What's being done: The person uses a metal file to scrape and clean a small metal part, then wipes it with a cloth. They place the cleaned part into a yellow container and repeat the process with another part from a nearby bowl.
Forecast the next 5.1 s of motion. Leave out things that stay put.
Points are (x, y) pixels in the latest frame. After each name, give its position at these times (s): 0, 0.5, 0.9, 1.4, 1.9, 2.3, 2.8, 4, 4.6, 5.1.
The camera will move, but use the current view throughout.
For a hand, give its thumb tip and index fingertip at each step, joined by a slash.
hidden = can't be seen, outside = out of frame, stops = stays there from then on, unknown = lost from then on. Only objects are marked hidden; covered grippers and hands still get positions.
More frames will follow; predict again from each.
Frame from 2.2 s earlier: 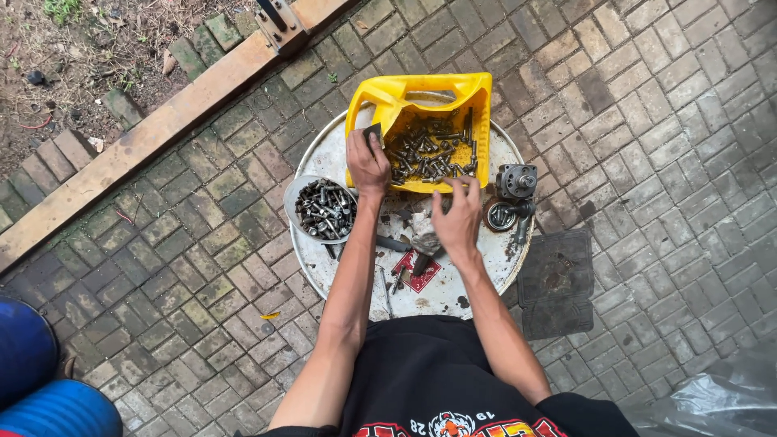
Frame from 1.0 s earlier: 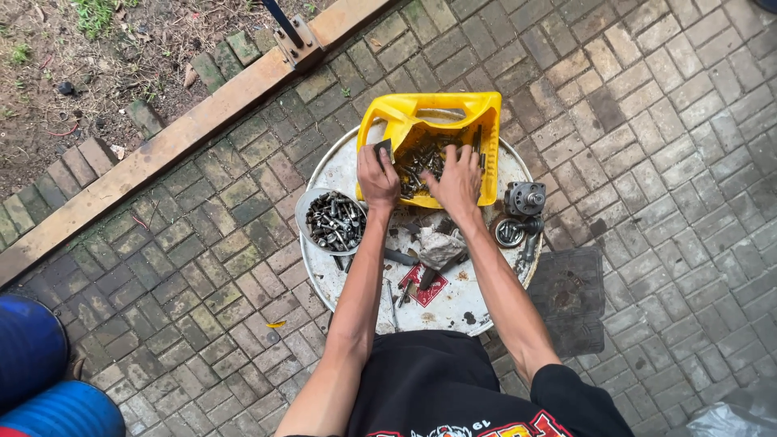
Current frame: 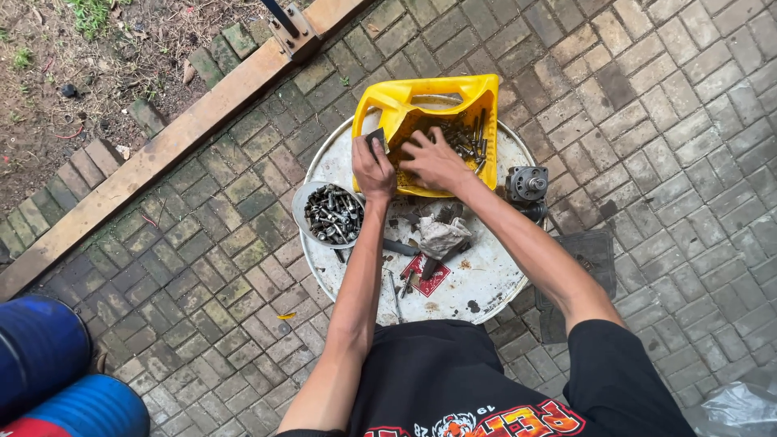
small round metal part: hidden hidden hidden hidden hidden hidden hidden (432, 167) (420, 178) (437, 179)
right hand: (419, 179)/(402, 170) (401, 182)/(392, 166) (397, 174)/(401, 168) (392, 178)/(401, 175) (390, 180)/(403, 174) (397, 163)/(399, 157) (444, 193)/(430, 186) (424, 177)/(427, 160) (428, 176)/(421, 168) (450, 177)/(443, 174)

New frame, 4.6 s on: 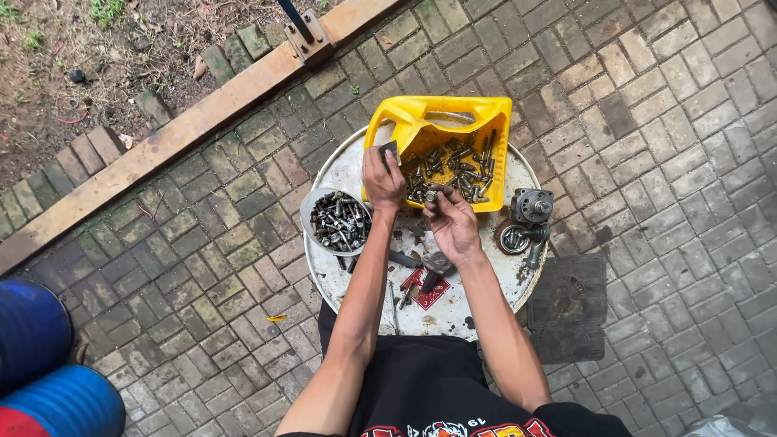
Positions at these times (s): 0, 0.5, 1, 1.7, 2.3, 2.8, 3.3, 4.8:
dirty grey cloth rag: (431, 249) (431, 249) (444, 259) (475, 324) (481, 358) (503, 386) (494, 394) (476, 371)
small round metal part: (431, 195) (448, 198) (464, 248) (489, 324) hidden hidden hidden hidden
dark folded sandpaper piece: (388, 151) (390, 152) (415, 242) (437, 249) stops
left hand: (384, 153)/(390, 151) (388, 153)/(390, 154) (419, 244)/(418, 247) (466, 320)/(467, 307) (484, 355)/(481, 369) (500, 363)/(493, 361) (475, 339)/(476, 363) (474, 349)/(473, 364)
right hand: (439, 195)/(432, 186) (460, 197)/(454, 194) (458, 269)/(459, 264) (493, 320)/(489, 316) (499, 358)/(497, 361) (519, 368)/(512, 374) (500, 373)/(495, 362) (486, 334)/(481, 349)

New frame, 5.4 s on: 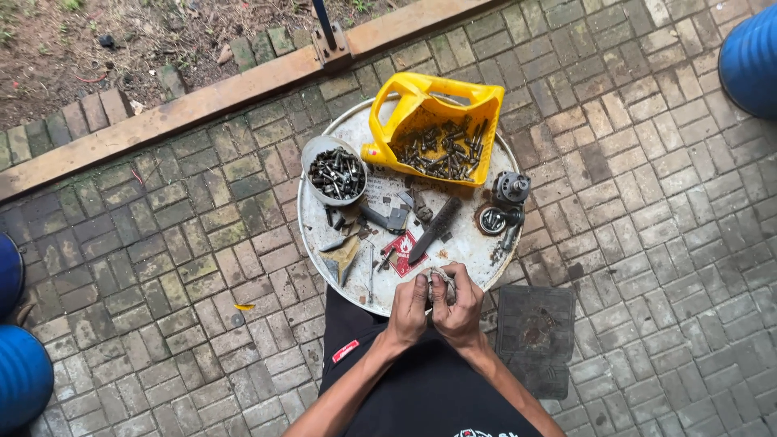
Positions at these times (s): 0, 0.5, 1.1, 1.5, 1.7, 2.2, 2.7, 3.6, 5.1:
dirty grey cloth rag: (438, 283) (394, 256) (357, 252) (308, 254) (307, 276) (282, 247) (318, 230) (321, 219) (336, 219)
small round metal part: hidden hidden hidden hidden hidden (373, 264) (385, 262) (389, 255) (320, 212)
left hand: (423, 270)/(439, 298) (387, 262)/(389, 286) (341, 242)/(354, 240) (324, 246)/(333, 247) (322, 278)/(341, 263) (299, 267)/(330, 273) (353, 257)/(356, 260) (339, 218)/(344, 223) (319, 213)/(324, 205)
right hand: (439, 275)/(437, 279) (407, 241)/(399, 253) (339, 279)/(338, 255) (279, 323)/(285, 281) (373, 271)/(380, 252) (392, 260)/(379, 255) (397, 260)/(388, 252) (396, 259)/(392, 247) (425, 222)/(428, 219)

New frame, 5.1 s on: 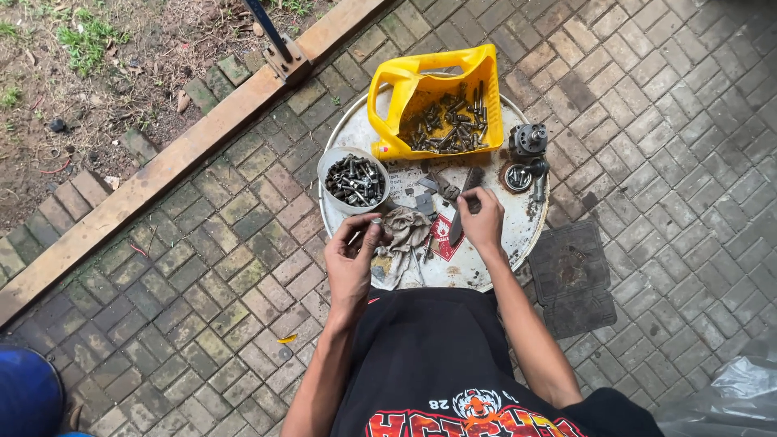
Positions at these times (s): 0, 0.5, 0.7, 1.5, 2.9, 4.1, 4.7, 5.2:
small round metal part: (378, 223) (414, 258) (408, 250) (434, 247) (433, 270) (433, 279) (442, 275) (444, 286)
dark folded sandpaper piece: (447, 189) (431, 176) (446, 190) (472, 248) (462, 282) (473, 301) (480, 284) (478, 294)
left hand: (378, 225)/(377, 216) (412, 255)/(411, 241) (401, 250)/(404, 241) (429, 252)/(419, 242) (423, 269)/(431, 267) (420, 277)/(430, 273) (435, 278)/(433, 270) (433, 280)/(439, 282)
right hand: (459, 201)/(462, 197) (436, 183)/(433, 171) (454, 180)/(450, 178) (462, 252)/(457, 240) (466, 270)/(458, 256) (470, 287)/(466, 278) (470, 277)/(463, 265) (470, 290)/(463, 280)

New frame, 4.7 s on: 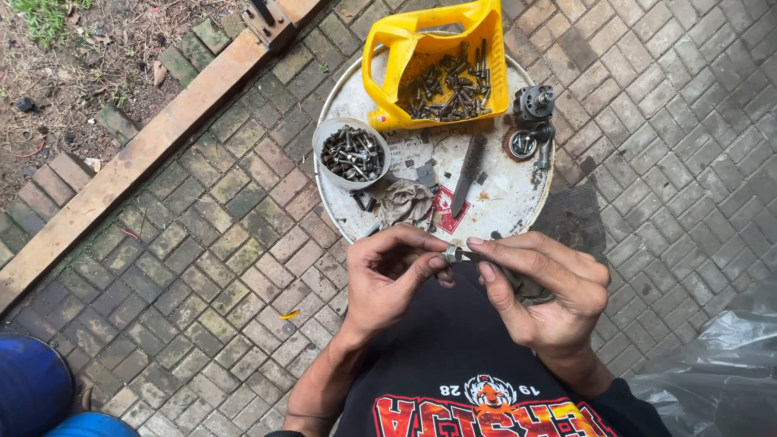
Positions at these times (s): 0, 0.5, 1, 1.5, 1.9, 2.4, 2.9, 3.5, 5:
small round metal part: (453, 255) (455, 267) (459, 270) (457, 271) (456, 272) (457, 268) (460, 269) (458, 269) (453, 254)
dark folded sandpaper piece: (522, 283) (517, 291) (522, 296) (527, 299) (527, 303) (529, 306) (534, 300) (531, 304) (529, 288)
left hand: (445, 258)/(442, 250) (444, 261)/(449, 262) (446, 263)/(450, 267) (447, 259)/(451, 269) (450, 254)/(451, 282) (450, 254)/(448, 273) (452, 255)/(451, 269) (451, 251)/(450, 269) (446, 236)/(445, 258)
right hand: (484, 257)/(477, 246) (485, 271)/(478, 261) (492, 274)/(488, 265) (495, 285)/(478, 273) (492, 277)/(475, 266) (493, 284)/(477, 267) (499, 273)/(485, 264) (497, 279)/(483, 265) (495, 266)/(478, 256)

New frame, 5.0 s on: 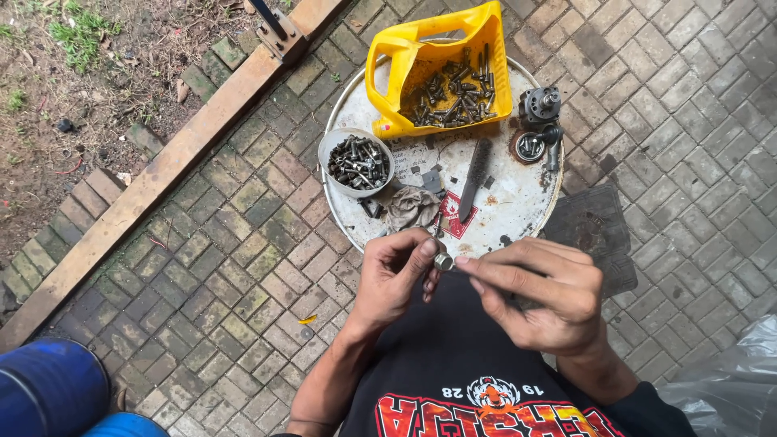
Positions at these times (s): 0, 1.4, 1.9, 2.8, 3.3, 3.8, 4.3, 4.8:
dark folded sandpaper piece: (510, 295) (522, 283) (525, 288) (522, 293) (524, 288) (522, 282) (515, 285) (515, 286)
left hand: (435, 244)/(436, 265) (444, 255)/(443, 245) (452, 258)/(440, 251) (447, 250)/(440, 246) (452, 251)/(445, 243) (449, 244)/(445, 238) (444, 241)/(439, 238) (441, 243)/(437, 239)
right hand: (477, 273)/(460, 263) (488, 254)/(477, 247) (490, 259)/(482, 250) (483, 265)/(472, 258) (485, 260)/(473, 253) (482, 251)/(471, 244) (476, 255)/(463, 251) (473, 259)/(462, 252)

